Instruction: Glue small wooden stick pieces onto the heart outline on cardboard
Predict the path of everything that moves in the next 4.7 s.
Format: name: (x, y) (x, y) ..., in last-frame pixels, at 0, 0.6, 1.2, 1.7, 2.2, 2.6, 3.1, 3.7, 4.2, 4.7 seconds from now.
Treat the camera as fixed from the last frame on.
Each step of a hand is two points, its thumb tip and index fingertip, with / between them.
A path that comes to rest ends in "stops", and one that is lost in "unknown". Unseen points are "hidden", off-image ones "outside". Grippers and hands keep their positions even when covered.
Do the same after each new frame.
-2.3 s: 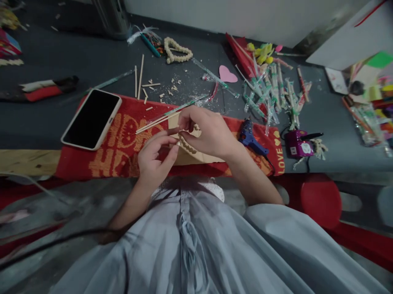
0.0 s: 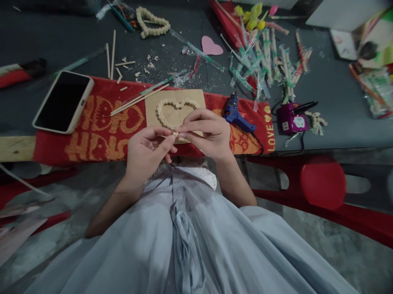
left hand: (178, 135)/(171, 136) (179, 137)/(173, 139) (181, 136)/(175, 138) (179, 133)/(176, 141) (178, 137)/(178, 142) (181, 139)/(177, 143) (169, 138)/(174, 130) (158, 134)/(161, 124) (174, 136)/(168, 141) (175, 137)/(170, 139)
right hand: (179, 136)/(173, 133) (181, 138)/(175, 138) (177, 140)/(176, 133) (179, 140)/(178, 136) (179, 143)/(177, 138) (179, 144)/(176, 139) (179, 141)/(178, 136) (179, 139)/(178, 135) (176, 142)/(175, 137) (174, 144)/(171, 134)

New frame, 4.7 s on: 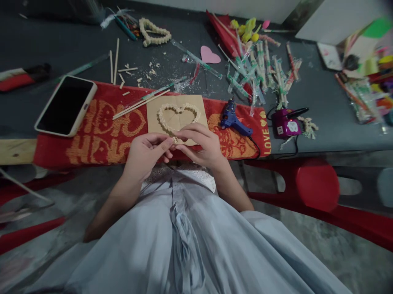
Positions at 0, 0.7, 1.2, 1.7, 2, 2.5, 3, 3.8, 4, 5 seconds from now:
small cluster of wooden stick pieces: (175, 140) (185, 137) (188, 132) (183, 128) (180, 128) (179, 129) (178, 129) (164, 123) (156, 123) (142, 123)
blue hot glue gun: (232, 118) (232, 116) (276, 100) (240, 140) (231, 144) (228, 143) (229, 141) (233, 118) stops
left hand: (178, 140)/(173, 142) (189, 138)/(181, 141) (194, 132)/(184, 136) (186, 128)/(180, 129) (183, 128)/(178, 130) (179, 131)/(177, 130) (179, 130)/(177, 130) (168, 124)/(162, 127) (157, 122)/(154, 127) (140, 120)/(144, 126)
right hand: (176, 146)/(173, 137) (232, 126)/(236, 117) (267, 115)/(250, 113) (235, 154)/(217, 157) (227, 158)/(212, 161) (226, 157)/(215, 166) (226, 155)/(214, 164) (235, 118)/(238, 113) (217, 93)/(219, 100) (159, 65)/(158, 68)

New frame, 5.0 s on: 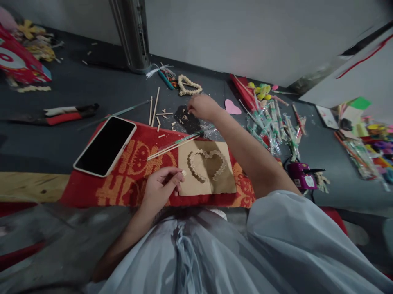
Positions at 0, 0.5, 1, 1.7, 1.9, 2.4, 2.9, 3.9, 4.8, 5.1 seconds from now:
small cluster of wooden stick pieces: (184, 173) (183, 169) (208, 189) (226, 208) (227, 208) (223, 199) (224, 200) (225, 204) (233, 209) (231, 209)
short wooden stick piece: hidden hidden (213, 179) (234, 198) (235, 199) (233, 201) hidden hidden hidden hidden
left hand: (186, 174)/(182, 173) (185, 169)/(181, 169) (205, 191)/(208, 187) (223, 209)/(227, 207) (224, 210)/(227, 207) (226, 204)/(216, 193) (229, 204)/(216, 197) (231, 208)/(217, 203) (228, 211)/(229, 207) (225, 212)/(228, 206)
right hand: (192, 110)/(189, 110) (198, 126)/(193, 123) (217, 177)/(215, 177) (232, 195)/(241, 195) (234, 197)/(241, 196) (234, 201)/(237, 200) (232, 200)/(230, 201) (234, 202)/(228, 205) (239, 220)/(233, 210) (240, 214)/(236, 214)

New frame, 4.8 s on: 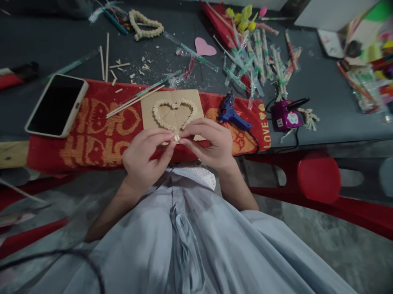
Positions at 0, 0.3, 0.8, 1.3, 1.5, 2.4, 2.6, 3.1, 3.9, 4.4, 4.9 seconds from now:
small cluster of wooden stick pieces: (177, 139) (176, 140) (173, 133) (171, 127) (176, 127) (187, 126) (185, 124) (184, 125) (181, 124) (175, 120) (145, 110)
blue hot glue gun: (230, 113) (230, 113) (230, 113) (228, 112) (227, 112) (257, 113) (231, 130) (227, 132) (243, 117) (231, 114) (235, 115)
left hand: (173, 143)/(175, 139) (173, 145)/(176, 139) (171, 136)/(170, 136) (173, 126)/(169, 132) (179, 125)/(173, 131) (191, 123)/(183, 131) (189, 121)/(182, 129) (188, 123)/(179, 131) (183, 124)/(178, 129) (180, 121)/(172, 126) (145, 108)/(148, 119)
right hand: (178, 145)/(177, 140) (182, 140)/(178, 142) (180, 135)/(178, 136) (226, 123)/(235, 111) (226, 123)/(235, 111) (250, 122)/(245, 134) (230, 141)/(222, 154) (224, 144)/(218, 159) (240, 128)/(235, 136) (237, 121)/(239, 110) (185, 69)/(184, 74)

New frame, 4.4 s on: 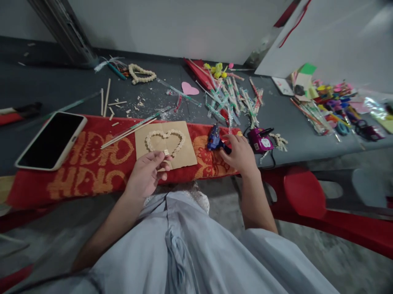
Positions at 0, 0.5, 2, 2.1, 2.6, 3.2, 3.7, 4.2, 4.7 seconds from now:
small cluster of wooden stick pieces: (166, 152) (140, 145) (127, 140) (131, 144) (140, 157) (153, 162) (157, 163) (158, 164) (159, 170)
short wooden stick piece: hidden hidden (137, 126) (137, 133) (150, 152) (155, 160) hidden hidden hidden
left hand: (171, 153)/(164, 156) (140, 145)/(143, 151) (122, 139)/(125, 141) (127, 143)/(129, 144) (141, 157)/(139, 157) (157, 159)/(149, 165) (161, 162)/(153, 167) (160, 162)/(154, 166) (164, 170)/(157, 172)
right hand: (221, 147)/(222, 138) (175, 108)/(174, 110) (142, 126)/(131, 122) (144, 132)/(133, 128) (152, 151)/(153, 145) (161, 157)/(158, 159) (165, 160)/(161, 161) (162, 161)/(162, 160) (159, 172)/(155, 170)

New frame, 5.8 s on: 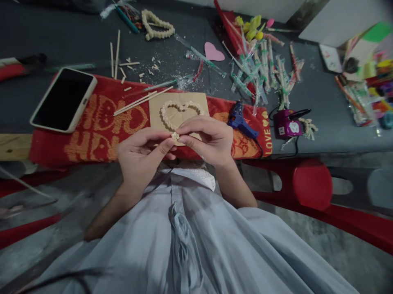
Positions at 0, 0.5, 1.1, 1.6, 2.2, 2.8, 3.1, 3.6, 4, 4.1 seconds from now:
left hand: (174, 139)/(171, 136) (173, 139)/(169, 138) (171, 135)/(168, 131) (171, 131)/(168, 132) (174, 141)/(174, 133) (172, 143)/(176, 136) (170, 141)/(175, 135) (170, 141)/(179, 136) stops
right hand: (176, 142)/(174, 137) (175, 140)/(172, 137) (173, 137)/(172, 134) (173, 134)/(170, 131) (174, 139)/(171, 137) (176, 139)/(173, 138) (177, 141)/(172, 139) stops

